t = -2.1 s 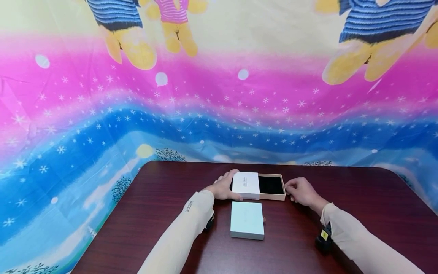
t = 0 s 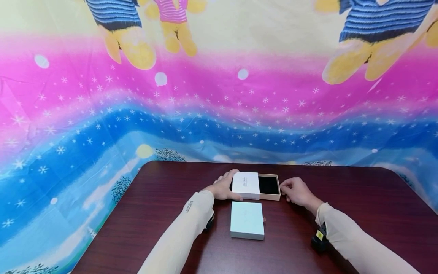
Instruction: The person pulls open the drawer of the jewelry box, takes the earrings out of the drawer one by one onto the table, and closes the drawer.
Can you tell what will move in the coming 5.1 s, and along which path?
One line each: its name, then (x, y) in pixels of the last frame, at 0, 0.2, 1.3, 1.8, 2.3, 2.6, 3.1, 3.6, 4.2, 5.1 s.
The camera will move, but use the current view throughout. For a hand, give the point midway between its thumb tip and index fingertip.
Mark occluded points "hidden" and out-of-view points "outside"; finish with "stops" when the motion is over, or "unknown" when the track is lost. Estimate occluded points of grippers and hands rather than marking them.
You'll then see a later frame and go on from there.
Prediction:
right hand: (282, 190) (283, 190) (280, 189) (279, 189) (276, 188) (275, 188) (275, 188) (274, 188) stops

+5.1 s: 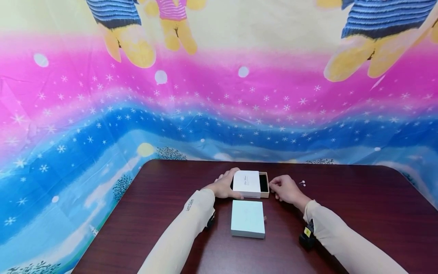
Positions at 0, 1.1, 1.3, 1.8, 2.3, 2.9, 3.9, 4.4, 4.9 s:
right hand: (272, 186) (270, 187) (269, 187) (268, 187) (266, 186) (264, 187) stops

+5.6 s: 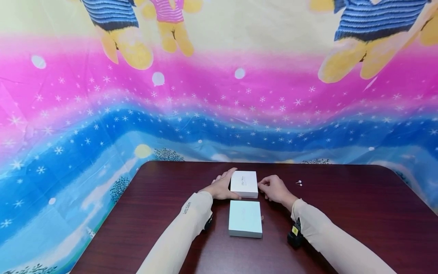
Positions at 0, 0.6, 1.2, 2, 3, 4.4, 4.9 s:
left hand: (242, 182) (241, 182) (241, 181) (238, 180) (232, 180) (229, 186) (228, 189)
right hand: (260, 186) (262, 188) (264, 186) (268, 183) (272, 186) (272, 193) (273, 197)

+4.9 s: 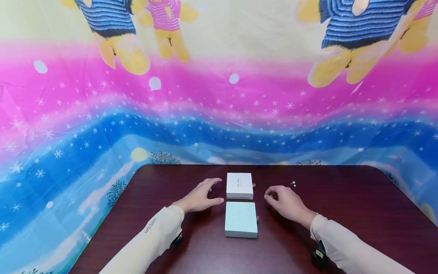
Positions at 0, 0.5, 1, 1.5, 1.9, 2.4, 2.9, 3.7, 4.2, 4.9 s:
left hand: (224, 190) (224, 194) (225, 199) (227, 205) (229, 207) (232, 211) (233, 213) (236, 217) stops
right hand: (267, 197) (268, 202) (269, 209) (268, 215) (265, 218) (262, 219) (261, 221) stops

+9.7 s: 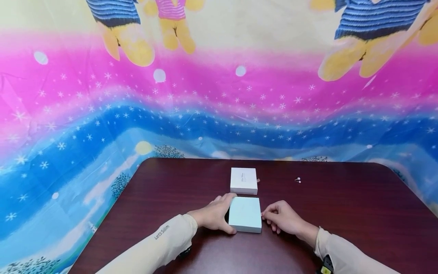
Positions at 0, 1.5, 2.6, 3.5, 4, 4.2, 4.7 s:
right hand: (264, 219) (269, 219) (270, 218) (274, 218) (276, 219) stops

